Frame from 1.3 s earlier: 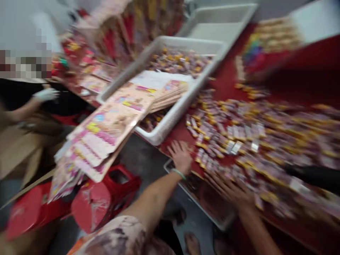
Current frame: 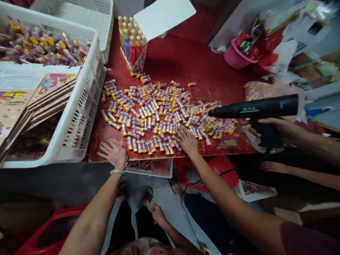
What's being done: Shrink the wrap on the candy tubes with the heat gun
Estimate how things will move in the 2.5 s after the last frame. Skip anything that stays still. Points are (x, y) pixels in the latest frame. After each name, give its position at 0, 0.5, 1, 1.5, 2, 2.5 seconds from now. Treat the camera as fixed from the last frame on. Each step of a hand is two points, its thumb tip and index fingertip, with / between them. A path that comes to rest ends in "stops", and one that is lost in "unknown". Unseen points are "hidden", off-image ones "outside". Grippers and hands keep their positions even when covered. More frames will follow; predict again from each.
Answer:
right hand: (190, 132)/(182, 126) (185, 136)/(180, 149) (204, 168)/(195, 173) (199, 138)/(198, 144) (176, 129)/(169, 125) (172, 132)/(166, 126)

